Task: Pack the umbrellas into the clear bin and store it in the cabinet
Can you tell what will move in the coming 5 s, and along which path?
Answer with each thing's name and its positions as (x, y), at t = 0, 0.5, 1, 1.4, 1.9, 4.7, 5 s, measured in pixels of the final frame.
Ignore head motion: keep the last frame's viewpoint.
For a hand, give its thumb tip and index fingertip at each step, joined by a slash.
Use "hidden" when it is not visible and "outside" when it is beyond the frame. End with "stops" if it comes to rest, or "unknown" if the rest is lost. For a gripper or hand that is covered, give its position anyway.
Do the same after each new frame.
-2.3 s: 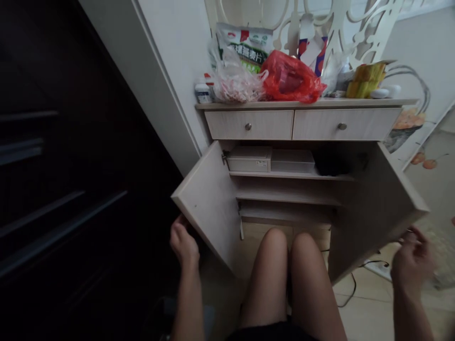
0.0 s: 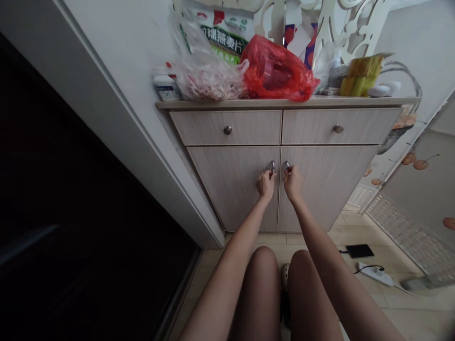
left cabinet door: (237, 189) (240, 192) (237, 195) (237, 195) (238, 192) (154, 225) (154, 225)
right cabinet door: (322, 188) (325, 188) (400, 225) stops
left hand: (275, 175)/(274, 175) (277, 187)/(275, 178) (270, 201)/(264, 219) (259, 166)/(264, 185) (271, 168)/(270, 184) (269, 167)/(270, 172) (267, 173)/(267, 175)
right hand: (287, 169)/(286, 171) (283, 179)/(287, 172) (288, 199)/(295, 211) (305, 163)/(302, 182) (294, 167)/(294, 179) (300, 170)/(302, 171) (304, 171)/(305, 173)

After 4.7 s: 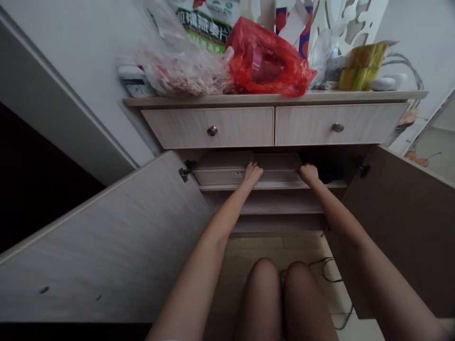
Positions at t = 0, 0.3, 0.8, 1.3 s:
clear plastic bin: (279, 169) (282, 169) (288, 188) (285, 264)
left hand: (263, 171)/(264, 176) (261, 177)/(261, 179) (263, 201)/(264, 201) (250, 291)/(255, 288)
right hand: (297, 172)/(298, 173) (301, 175)/(303, 176) (319, 199)/(319, 201) (330, 281)/(328, 285)

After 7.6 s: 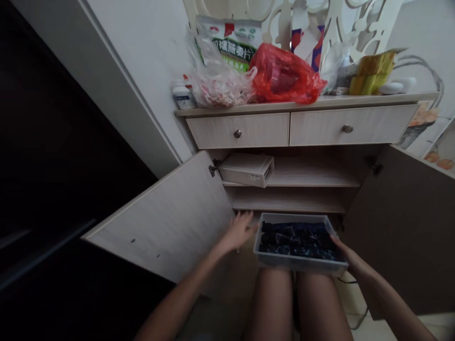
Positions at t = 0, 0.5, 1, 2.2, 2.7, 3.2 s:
white storage box shell: (246, 169) (252, 169) (261, 171) (264, 193) (287, 188) (290, 168)
clear plastic bin: (299, 244) (303, 240) (323, 222) (326, 199) hidden hidden
dark patterned folded umbrella: (297, 247) (297, 247) (320, 223) (324, 203) hidden hidden
navy folded umbrella: (296, 229) (296, 229) (323, 207) (321, 188) hidden hidden
left hand: (259, 215)/(256, 207) (273, 179)/(273, 169) (238, 172)/(239, 176) (228, 194)/(233, 194) (252, 190)/(255, 191) (264, 165)/(266, 169)
right hand: (331, 235)/(315, 238) (334, 236)/(323, 231) (355, 227)/(351, 224) (339, 197)/(334, 193) unknown

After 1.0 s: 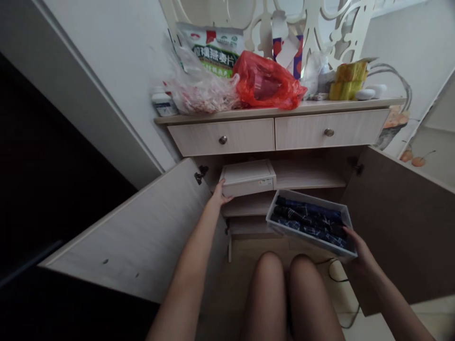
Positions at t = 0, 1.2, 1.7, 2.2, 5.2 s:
left cabinet door: (146, 237) (146, 237) (146, 237) (146, 237) (182, 241)
white storage box shell: (248, 177) (251, 200) (273, 193) (276, 173) (274, 168)
clear plastic bin: (311, 224) (312, 202) hidden hidden hidden
dark patterned folded umbrella: (309, 225) (311, 206) hidden hidden hidden
navy folded umbrella: (311, 209) (307, 191) hidden hidden hidden
left hand: (225, 179)/(226, 183) (214, 204)/(220, 203) (239, 198)/(243, 198) (251, 171)/(254, 175) (145, 274)/(151, 264)
right hand: (341, 227)/(337, 224) (324, 199)/(320, 196) unknown

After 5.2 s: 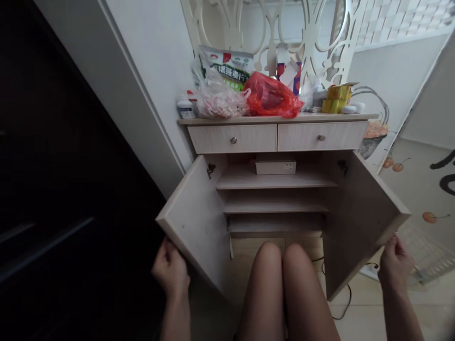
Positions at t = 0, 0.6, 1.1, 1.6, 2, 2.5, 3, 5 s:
left cabinet door: (196, 223) (239, 195) (241, 193) (240, 191) (239, 191) (240, 192) (240, 192) (180, 222)
left hand: (170, 241)/(172, 237) (259, 199)/(258, 197) (271, 181)/(271, 181) (272, 178)/(272, 177) (272, 178)/(272, 177) (256, 178)/(255, 168) (269, 179)/(268, 171) (150, 253)/(138, 239)

